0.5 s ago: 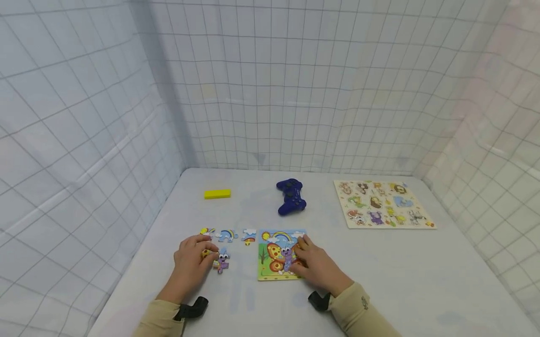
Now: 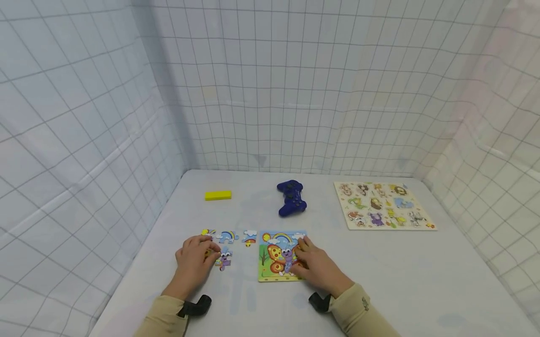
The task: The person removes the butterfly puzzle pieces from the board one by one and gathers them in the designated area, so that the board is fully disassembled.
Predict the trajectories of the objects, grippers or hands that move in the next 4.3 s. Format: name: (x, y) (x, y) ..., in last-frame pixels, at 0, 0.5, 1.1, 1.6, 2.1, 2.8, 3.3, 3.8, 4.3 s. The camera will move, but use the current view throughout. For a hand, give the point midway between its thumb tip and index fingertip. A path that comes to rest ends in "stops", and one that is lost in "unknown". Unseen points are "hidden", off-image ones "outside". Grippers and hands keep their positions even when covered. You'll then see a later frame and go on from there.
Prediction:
yellow upper wing puzzle piece: hidden hidden hidden hidden hidden (300, 253) (298, 253) (297, 252) (258, 233)
left hand: (211, 252) (211, 252) (213, 245) (273, 248) (280, 254) (283, 254) (283, 252) (280, 248) (242, 234)

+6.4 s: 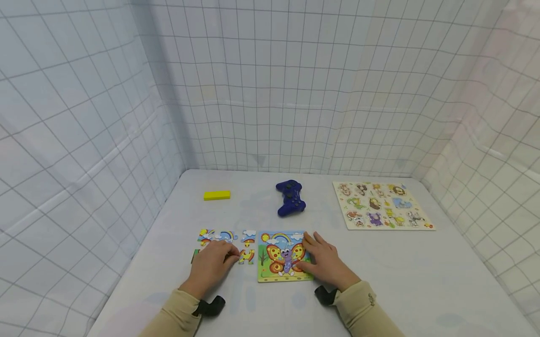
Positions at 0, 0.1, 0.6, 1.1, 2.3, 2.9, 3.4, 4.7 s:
green grass corner puzzle piece: (267, 271) (267, 271) (267, 271) (267, 271) (268, 268) (268, 268) (250, 265) (197, 278)
left hand: (230, 257) (231, 255) (259, 270) (258, 270) (259, 269) (258, 261) (236, 259) (186, 273)
right hand: (290, 251) (290, 251) (280, 258) (274, 272) stops

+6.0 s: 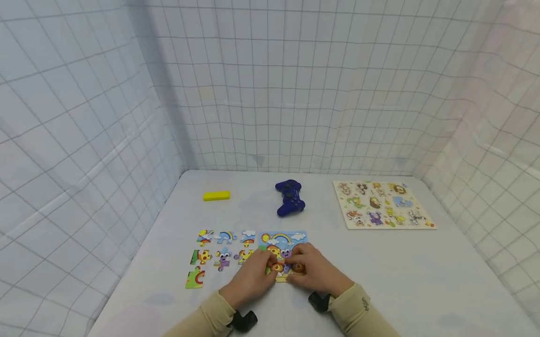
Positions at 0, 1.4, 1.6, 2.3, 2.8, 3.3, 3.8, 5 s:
purple butterfly body puzzle piece: (284, 270) (284, 270) (284, 270) (286, 269) (286, 269) (286, 268) (288, 267) (212, 271)
left hand: (268, 268) (270, 270) (270, 271) (270, 271) (272, 267) (274, 268) (274, 263) (199, 264)
right hand: (277, 270) (288, 270) stops

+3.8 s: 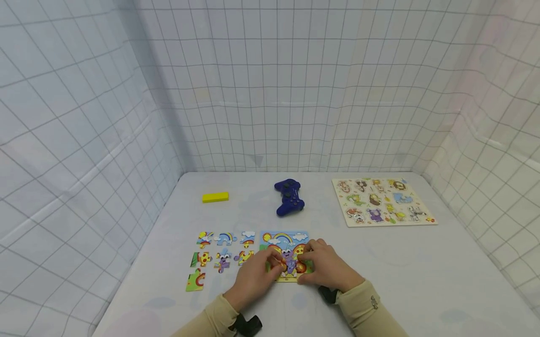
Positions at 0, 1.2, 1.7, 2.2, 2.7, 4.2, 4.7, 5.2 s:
purple butterfly body puzzle piece: (289, 267) (213, 273) (220, 280) stops
left hand: (275, 263) (199, 266) (205, 273) (206, 273) (208, 275) (286, 265) stops
right hand: (289, 270) (288, 270) (288, 270) (288, 270) (288, 270) (293, 249) stops

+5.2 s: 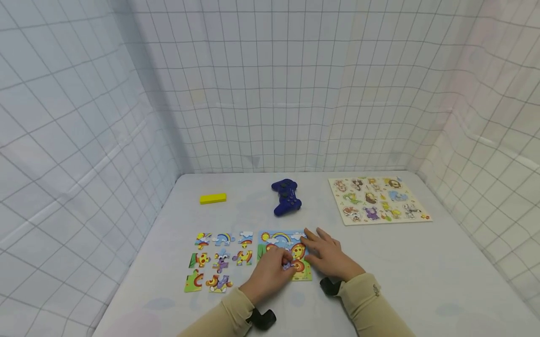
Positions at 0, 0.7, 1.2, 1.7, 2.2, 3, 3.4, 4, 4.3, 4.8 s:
orange lower wing corner puzzle piece: (301, 270) (301, 268) (299, 266) (264, 255) (239, 268) (241, 274) stops
left hand: (285, 264) (287, 264) (288, 259) (254, 242) (229, 255) (235, 266) (236, 267) (235, 269) stops

